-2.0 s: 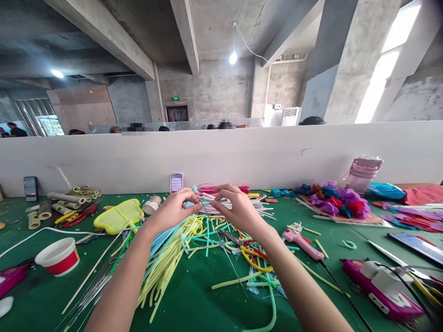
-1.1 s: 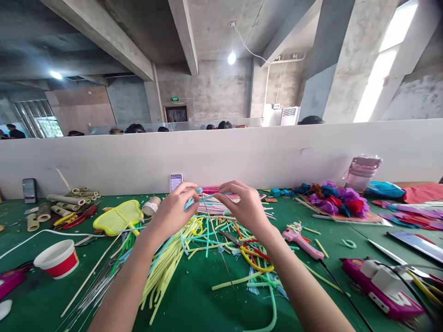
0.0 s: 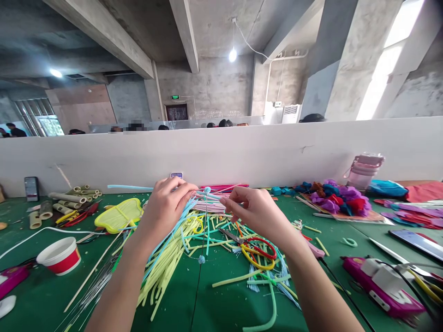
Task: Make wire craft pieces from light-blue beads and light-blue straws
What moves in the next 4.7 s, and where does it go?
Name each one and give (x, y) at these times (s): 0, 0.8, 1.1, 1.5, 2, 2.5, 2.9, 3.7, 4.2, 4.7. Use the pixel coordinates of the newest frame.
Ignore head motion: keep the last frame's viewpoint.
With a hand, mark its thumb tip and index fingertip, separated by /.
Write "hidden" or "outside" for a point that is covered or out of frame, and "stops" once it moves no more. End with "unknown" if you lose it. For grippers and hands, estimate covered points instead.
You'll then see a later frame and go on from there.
wire hoop with stem and light-blue beads: (205, 226) (196, 217) (180, 230) (197, 234) (205, 226) (212, 218) (208, 218) (204, 211) (204, 212) (205, 216)
long light-blue straw: (151, 189) (167, 200) (174, 194) (188, 197) (197, 196) (198, 188) (195, 188) (196, 191) (199, 190) (207, 194)
left hand: (193, 192)/(198, 190) (183, 183)/(181, 187) (205, 195)/(203, 198) (220, 203)/(222, 202) (199, 193)/(197, 195) (194, 186)/(198, 188) (192, 185)/(195, 188) (189, 183)/(192, 189) (193, 182)/(191, 192) (196, 184)/(194, 194)
right hand: (221, 198)/(230, 211) (224, 197)/(219, 194) (207, 203)/(204, 190) (212, 208)/(213, 209) (213, 209)/(218, 211) (222, 197)/(221, 193) (224, 197)/(221, 197) (231, 199)/(228, 205) (220, 194)/(216, 194) (231, 189)/(229, 192)

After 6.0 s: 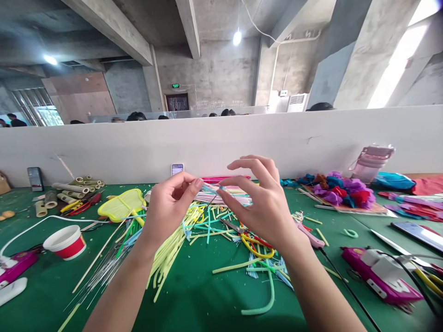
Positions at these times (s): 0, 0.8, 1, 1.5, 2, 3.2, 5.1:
wire hoop with stem and light-blue beads: (206, 208) (207, 209) (204, 205) (206, 205) (221, 239) (218, 255) (212, 269)
long light-blue straw: (220, 195) (229, 205) (219, 195) (210, 182) (248, 209) (185, 243) (200, 235)
left hand: (203, 180)/(201, 192) (204, 181)/(200, 192) (197, 177)/(195, 187) (209, 185)/(209, 190) (208, 212)/(209, 210) unknown
right hand: (224, 188)/(222, 186) (257, 165)/(248, 176) (241, 171)/(239, 179) (212, 192)/(208, 174) (236, 212)/(237, 211) (229, 219)/(224, 219) (221, 238)/(218, 242)

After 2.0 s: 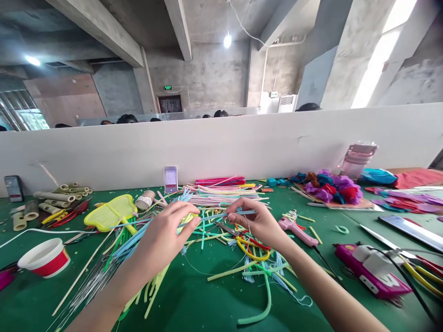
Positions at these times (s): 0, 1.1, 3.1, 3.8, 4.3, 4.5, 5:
wire hoop with stem and light-blue beads: (213, 247) (212, 262) (207, 277) stops
long light-blue straw: (241, 213) (177, 251) (194, 241) (194, 250) (181, 247) (184, 244) (191, 253)
right hand: (228, 217)/(230, 215) (223, 223)/(219, 224) (216, 243)/(213, 247) (214, 243)/(210, 241) (216, 240)/(210, 243) (214, 240)/(210, 240) (215, 245)/(210, 242)

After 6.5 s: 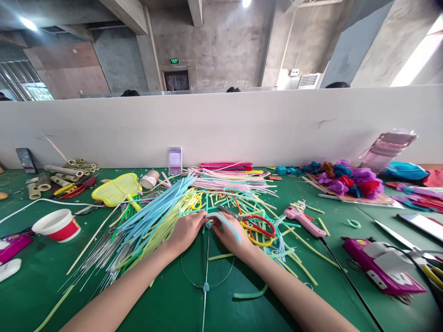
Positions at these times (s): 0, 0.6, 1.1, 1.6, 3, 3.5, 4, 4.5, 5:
wire hoop with stem and light-blue beads: (208, 256) (209, 257) (207, 256) (208, 255) (213, 204) (214, 199) (211, 203) (213, 209) (213, 202)
long light-blue straw: (228, 224) (243, 219) (233, 200) (229, 194) (313, 135) (311, 133) (303, 156) (314, 176) (303, 163)
left hand: (205, 219)/(208, 219) (211, 220)/(211, 222) (213, 218)/(208, 219) (207, 211)/(209, 220) (205, 163)/(199, 164) (203, 162)/(196, 165) (207, 171)/(201, 172) (197, 168)/(207, 168) (202, 166)/(210, 164)
right hand: (214, 225)/(210, 221) (213, 225)/(211, 222) (212, 225)/(213, 219) (208, 222)/(213, 218) (235, 145)/(245, 143) (232, 156)/(239, 151) (218, 174)/(229, 169) (221, 174)/(231, 169) (212, 178)/(228, 154)

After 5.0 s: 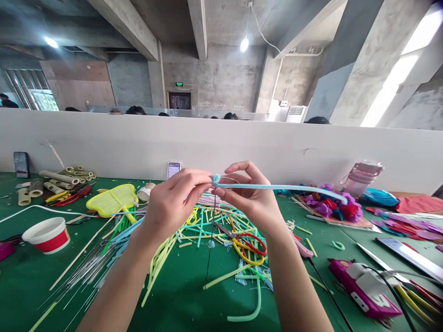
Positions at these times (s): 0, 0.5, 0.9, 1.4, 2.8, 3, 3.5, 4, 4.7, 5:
wire hoop with stem and light-blue beads: (214, 214) (208, 213) (210, 218) (206, 220) (216, 209) (216, 212) (226, 253) (215, 195) (214, 193) (219, 202)
long light-blue straw: (280, 187) (269, 193) (279, 195) (286, 203) (263, 191) (267, 193) (260, 198) (219, 154) (190, 154) (195, 167)
left hand: (206, 184)/(213, 183) (208, 181)/(200, 187) (207, 182)/(202, 194) (208, 184)/(210, 194) (220, 209)/(221, 204) (221, 214)/(222, 209) (173, 181)/(235, 219) (209, 188)/(219, 184) (220, 193)/(224, 195) (224, 198)/(222, 210)
right hand: (214, 194)/(227, 176) (209, 190)/(213, 188) (215, 184)/(216, 171) (211, 194)/(212, 179) (221, 189)/(224, 189) (221, 190)/(225, 192) (236, 209)/(238, 200) (217, 186)/(214, 170) (221, 184)/(220, 186) (225, 181)/(218, 186)

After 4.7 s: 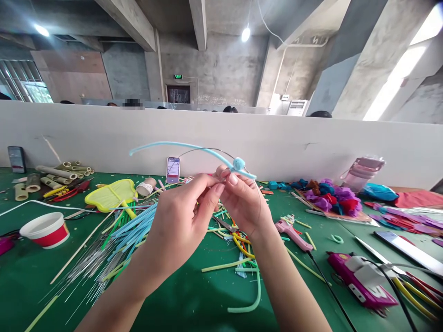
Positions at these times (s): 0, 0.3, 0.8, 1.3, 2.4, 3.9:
wire hoop with stem and light-blue beads: (216, 187) (221, 196) (225, 198) (228, 196) (218, 182) (211, 211)
long light-blue straw: (190, 146) (196, 159) (204, 150) (217, 135) (145, 149) (238, 174)
left hand: (222, 187)/(226, 189) (226, 192)/(224, 205) (227, 194)/(228, 205) (229, 192)/(230, 201) (222, 185)/(219, 192) (204, 167)/(209, 162)
right hand: (224, 177)/(222, 180) (227, 174)/(220, 180) (229, 175)/(222, 180) (232, 174)/(226, 178) (238, 172)/(238, 170) (236, 174)/(228, 165)

